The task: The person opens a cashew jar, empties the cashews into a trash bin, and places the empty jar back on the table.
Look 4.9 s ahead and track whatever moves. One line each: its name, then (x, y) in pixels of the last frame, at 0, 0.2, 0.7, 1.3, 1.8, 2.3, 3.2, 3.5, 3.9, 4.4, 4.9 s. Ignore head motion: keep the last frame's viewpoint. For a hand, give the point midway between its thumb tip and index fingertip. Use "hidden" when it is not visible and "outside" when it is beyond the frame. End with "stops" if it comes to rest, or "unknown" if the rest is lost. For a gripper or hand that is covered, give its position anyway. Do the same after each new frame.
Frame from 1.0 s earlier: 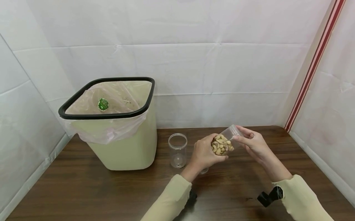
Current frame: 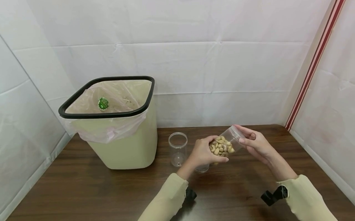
left hand: (219, 147) (218, 146) (216, 147) (214, 149) (215, 149) (215, 147) (216, 154) (216, 148) (214, 146) (214, 149) (212, 150)

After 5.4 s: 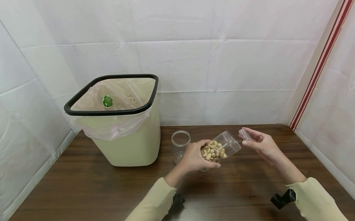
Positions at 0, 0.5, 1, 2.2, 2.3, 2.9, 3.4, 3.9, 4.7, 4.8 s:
clear plastic cashew jar: (220, 147) (217, 149) (211, 152) (198, 149) (198, 150) (191, 150) (179, 149) (164, 150) (131, 147) (126, 148)
clear round jar lid: (246, 136) (244, 140) (240, 145) (234, 156) (233, 156) (235, 158) (235, 158) (235, 158) hidden hidden
left hand: (212, 151) (209, 152) (203, 155) (191, 153) (191, 153) (185, 153) (175, 153) (161, 152) (132, 151) (128, 150)
right hand: (237, 134) (233, 137) (229, 143) (223, 155) (223, 155) (220, 143) (211, 124) (195, 112) (173, 104) (172, 104)

